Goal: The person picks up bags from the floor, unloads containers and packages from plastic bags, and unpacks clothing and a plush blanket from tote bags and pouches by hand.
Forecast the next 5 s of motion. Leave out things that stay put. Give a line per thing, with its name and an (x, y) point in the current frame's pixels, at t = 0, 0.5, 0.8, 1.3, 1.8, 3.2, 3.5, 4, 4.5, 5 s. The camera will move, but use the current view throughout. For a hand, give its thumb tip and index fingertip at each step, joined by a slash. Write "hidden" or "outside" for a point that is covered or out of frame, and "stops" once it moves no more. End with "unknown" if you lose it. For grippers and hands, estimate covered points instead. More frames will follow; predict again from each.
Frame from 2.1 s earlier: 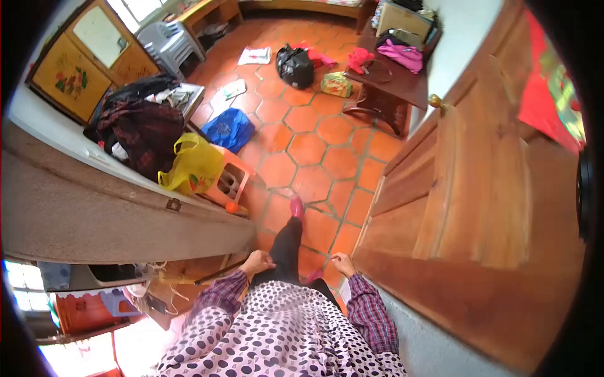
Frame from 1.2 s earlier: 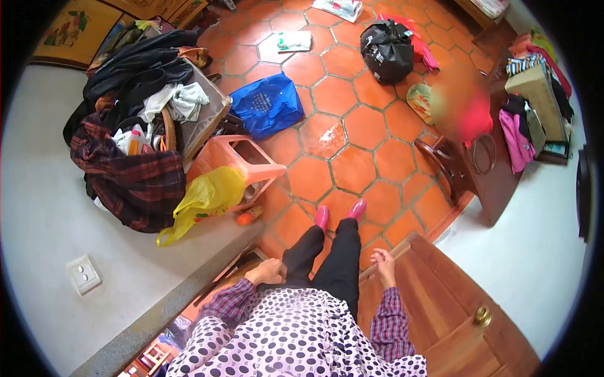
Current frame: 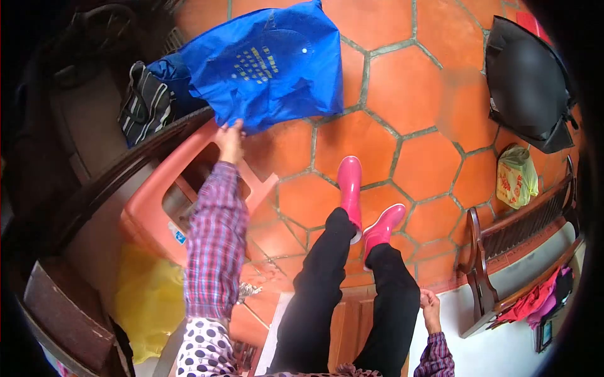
blue tote bag: (264, 68) (373, 65) (436, 104) (331, 149) (313, 164) (281, 149) stops
pale yellow plastic bag with red print: (516, 176) (516, 176) (516, 176) (516, 176) (517, 172) (503, 110) (469, 115) (362, 236) (325, 270) (318, 261)
black tote bag with white lettering: (528, 85) (528, 85) (528, 85) (528, 85) (528, 85) (527, 75) (533, 77) (507, 81) (426, 150) (356, 207)
left hand: (241, 120)/(237, 119) (389, 180)/(396, 167) (398, 203)/(416, 188) (269, 235)/(255, 226) (267, 243)/(246, 224) (507, 118)/(502, 117) (469, 147)/(464, 149) (348, 263)/(342, 261) (322, 286)/(318, 286) (319, 266)/(317, 267)
right hand: (422, 294)/(418, 293) (450, 294)/(447, 288) (452, 284)/(447, 278) (505, 221)/(508, 213) (519, 184)/(521, 186) (550, 94)/(544, 100) (555, 104)/(551, 100) (542, 105)/(537, 105) (468, 174)/(483, 179) (385, 221)/(388, 213)

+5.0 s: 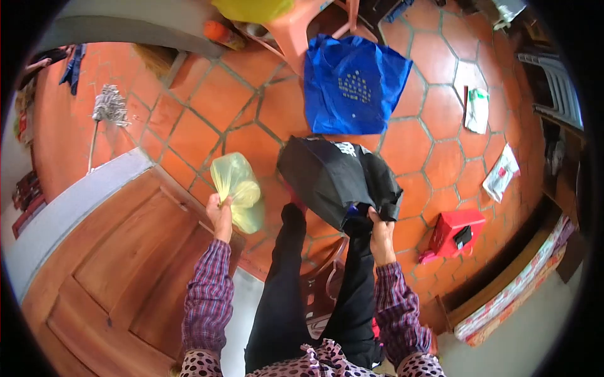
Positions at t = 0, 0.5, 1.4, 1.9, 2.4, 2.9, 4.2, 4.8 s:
pale yellow plastic bag with red print: (238, 191) (260, 154) (167, 206) (85, 173) (65, 140) (58, 107) (85, 25) (102, 14)
black tote bag with white lettering: (338, 182) (349, 173) (184, 131) (117, 102) (88, 76) (102, 32) (132, 11) (132, 11)
left hand: (229, 198)/(226, 197) (246, 174)/(241, 171) (170, 217)/(167, 216) (88, 186)/(89, 184) (64, 150)/(66, 150) (57, 115)/(59, 116) (85, 34)/(85, 35) (99, 19)/(102, 18)
right hand: (370, 210)/(377, 207) (352, 202)/(360, 200) (173, 135)/(174, 137) (94, 100)/(97, 106) (72, 64)/(73, 67) (93, 22)/(90, 27) (83, 28)/(83, 28) (103, 17)/(104, 18)

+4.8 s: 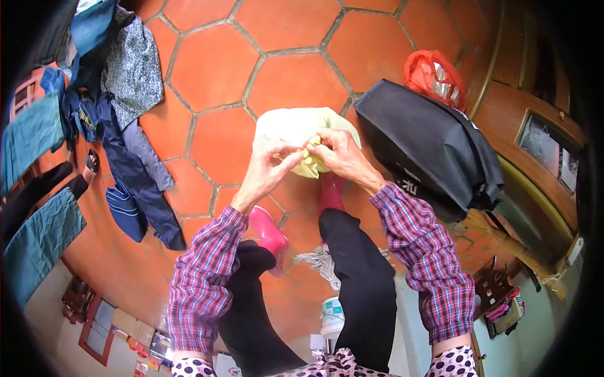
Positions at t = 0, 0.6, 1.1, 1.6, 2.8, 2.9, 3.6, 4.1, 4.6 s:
pale yellow plastic bag with red print: (304, 137) (309, 127) (302, 124) (310, 127) (309, 118) (304, 117) (317, 122) (312, 123) (309, 120)
dark green tea tin: hidden hidden hidden hidden (319, 95) (319, 95) (323, 118) (317, 106) (319, 112)
left hand: (299, 157)/(303, 149) (291, 113)/(294, 91) (244, 123)/(251, 118) (270, 144)/(264, 134) (269, 141)/(276, 130) (262, 138)/(264, 126) (258, 135)/(263, 132) (265, 115)/(260, 110) (272, 113)/(272, 110)
right hand: (312, 147)/(310, 148) (324, 144)/(323, 131) (349, 169)/(350, 160) (339, 160)/(340, 143) (335, 98)/(348, 85) (330, 114)/(338, 98) (350, 166)/(349, 162) (349, 140)/(357, 141) (345, 135)/(349, 124)

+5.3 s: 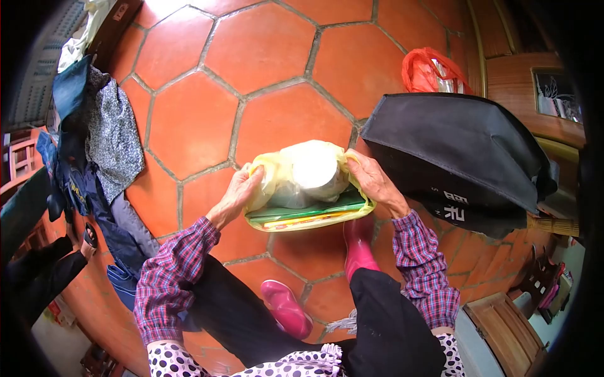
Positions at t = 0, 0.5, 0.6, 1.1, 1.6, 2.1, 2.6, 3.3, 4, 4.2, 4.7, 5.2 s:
pale yellow plastic bag with red print: (307, 188) (305, 195) (307, 197) (305, 189) (315, 199) (305, 190) stops
dark green tea tin: (317, 172) (317, 140) (316, 114) (316, 114) (316, 114) (316, 114) (316, 114) (316, 103) (313, 115) (308, 116) (304, 124) (305, 117)
plastic-wrapped grey canister: (283, 193) (282, 181) (284, 184) (280, 174) (279, 171) (253, 147) (260, 139) (259, 123) stops
small clear plastic wrapper: hidden (314, 131) (310, 106) (310, 106) (310, 106) (310, 106) (310, 106) (313, 104) (312, 114) (307, 112) (310, 118) (312, 110)
left hand: (261, 166)/(271, 172) (249, 179)/(252, 182) (253, 183)/(259, 183) (245, 167)/(243, 149) (283, 200)/(279, 156) (228, 140)/(253, 137) (241, 127)/(267, 129) (305, 142)/(327, 120) (290, 147)/(294, 136) (283, 149)/(288, 135) (292, 166)/(298, 144) (300, 164)/(305, 149)
right hand: (347, 161)/(339, 162) (356, 163)/(355, 162) (359, 172)/(355, 171) (353, 171)/(349, 166) (365, 204)/(360, 174) (359, 195)/(363, 157) (353, 162)/(354, 141) (332, 129)/(333, 129) (331, 125)/(337, 120) (319, 126)/(330, 116) (328, 138)/(338, 132) (335, 134)/(342, 141)

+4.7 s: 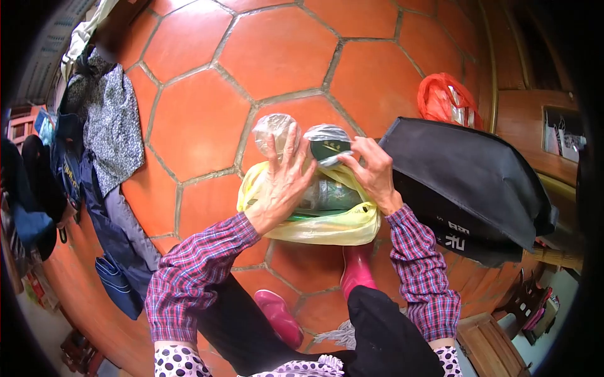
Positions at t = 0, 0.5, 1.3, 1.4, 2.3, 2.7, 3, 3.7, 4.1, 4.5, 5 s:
dark green tea tin: (328, 146) (331, 137) (309, 102) (305, 99) (286, 123) (297, 144) (317, 165) (302, 161) (316, 148) (287, 127) (292, 135)
small clear plastic wrapper: (327, 135) (330, 127) (299, 104) (298, 101) (268, 130) (285, 151) (303, 168) (289, 166) (300, 155) (257, 136) (265, 120)
left hand: (302, 182)/(311, 160) (311, 181)/(318, 166) (310, 174)/(313, 158) (318, 172)/(316, 164) (286, 136)/(266, 98) (297, 161)/(289, 135) (306, 161)/(305, 147) (290, 155)/(299, 133) (301, 148)/(307, 125) (249, 116)/(273, 97) (251, 111)/(267, 99)
right hand: (343, 158)/(353, 152) (350, 154)/(354, 161) (314, 120)/(310, 87) (314, 120)/(307, 82) (311, 141)/(285, 74) (319, 172)/(304, 107) (329, 185)/(316, 141) (308, 189)/(294, 139) (310, 187)/(319, 130) (293, 168)/(289, 86) (286, 163)/(305, 96)

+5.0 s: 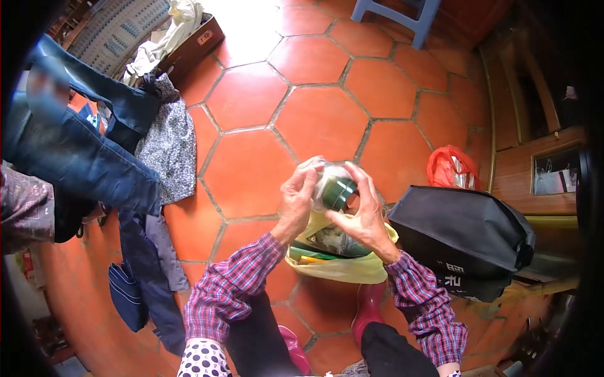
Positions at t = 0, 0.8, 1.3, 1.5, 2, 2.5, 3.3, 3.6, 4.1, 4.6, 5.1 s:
dark green tea tin: (337, 192) (367, 178) (365, 177) (363, 178) (352, 178) (358, 154) (320, 157) (328, 164) stops
plastic-wrapped grey canister: (316, 191) (316, 191) (316, 191) (321, 191) (308, 175) (318, 186) stops
small clear plastic wrapper: (323, 179) (273, 163) (273, 163) (273, 163) (273, 163) (273, 163) (287, 157) (295, 165) (301, 172) (301, 161) (305, 155)
left hand: (312, 172)/(322, 166) (258, 175)/(252, 174) (319, 211)/(320, 172) (322, 205)/(321, 171) (310, 182)/(297, 159) (258, 160)/(241, 153) (286, 173)/(299, 169) (298, 179)/(307, 175) (295, 177)/(301, 172) (303, 172)/(301, 166) (297, 167)/(298, 162)
right hand: (331, 210)/(350, 167) (368, 184)/(380, 162) (378, 165)/(369, 173) (359, 180)/(374, 159) (349, 195)/(351, 161) (358, 167)/(377, 141) (341, 149)/(333, 134) (347, 148)/(335, 144) (339, 154)/(346, 148) (336, 163)/(344, 140) (329, 170)/(344, 145)

